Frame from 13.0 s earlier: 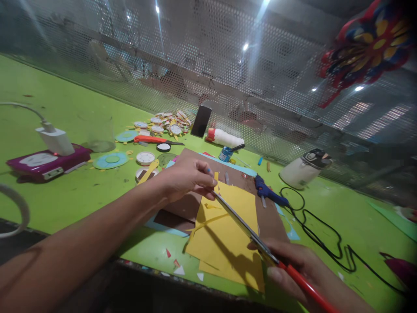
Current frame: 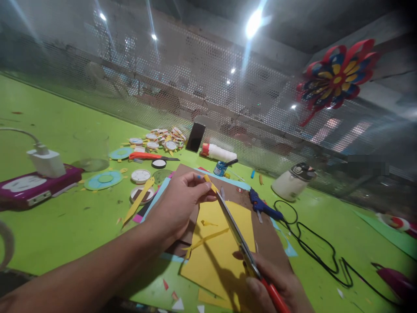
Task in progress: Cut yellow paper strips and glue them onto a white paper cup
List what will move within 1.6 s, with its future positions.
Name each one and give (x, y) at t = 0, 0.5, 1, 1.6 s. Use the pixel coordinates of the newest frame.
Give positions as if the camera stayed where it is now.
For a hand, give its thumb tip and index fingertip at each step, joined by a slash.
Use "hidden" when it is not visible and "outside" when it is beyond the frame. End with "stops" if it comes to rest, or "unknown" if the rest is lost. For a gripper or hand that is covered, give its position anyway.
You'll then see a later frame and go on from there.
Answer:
small yellow paper strip: (210, 183) (210, 182) (215, 190) (216, 193)
left hand: (217, 184)/(212, 186) (214, 182)/(211, 183) (219, 189)/(212, 191) (221, 194)/(214, 194)

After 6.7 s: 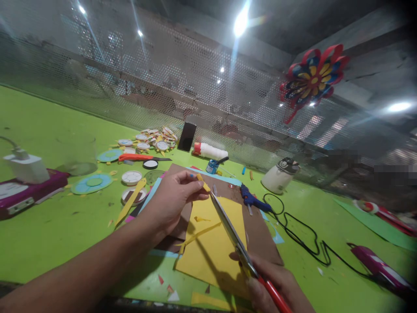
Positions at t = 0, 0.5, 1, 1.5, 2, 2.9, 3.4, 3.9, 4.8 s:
red-handled scissors: hidden hidden hidden (254, 261) (254, 263) (259, 271) (258, 270) (264, 265) (257, 258)
small yellow paper strip: (204, 183) (208, 188) (208, 189) (208, 191) (208, 193) (209, 196) (209, 196) (208, 192) (211, 188)
left hand: (210, 183)/(204, 184) (214, 188)/(207, 190) (213, 189)/(206, 191) (214, 192)/(208, 193) (214, 193)/(206, 193) (214, 198)/(209, 197) (214, 198)/(208, 198) (214, 190)/(205, 190) (218, 186)/(210, 189)

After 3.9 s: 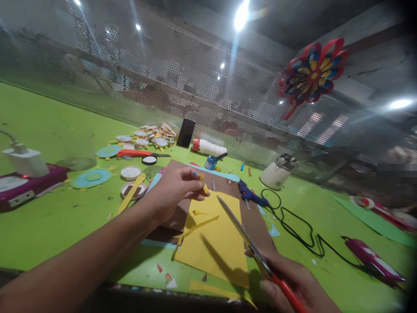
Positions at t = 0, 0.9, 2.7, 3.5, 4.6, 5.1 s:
red-handled scissors: (258, 255) (252, 248) hidden (245, 181) (240, 181) (230, 201)
small yellow paper strip: (205, 185) (208, 181) (237, 197) (223, 192) (222, 192) (210, 153)
left hand: (210, 184)/(202, 183) (215, 179)/(207, 183) (235, 187)/(234, 200) (223, 197)/(222, 202) (228, 199)/(225, 203) (213, 160)/(214, 161)
right hand: (258, 280)/(244, 250) (247, 264)/(239, 251) unknown

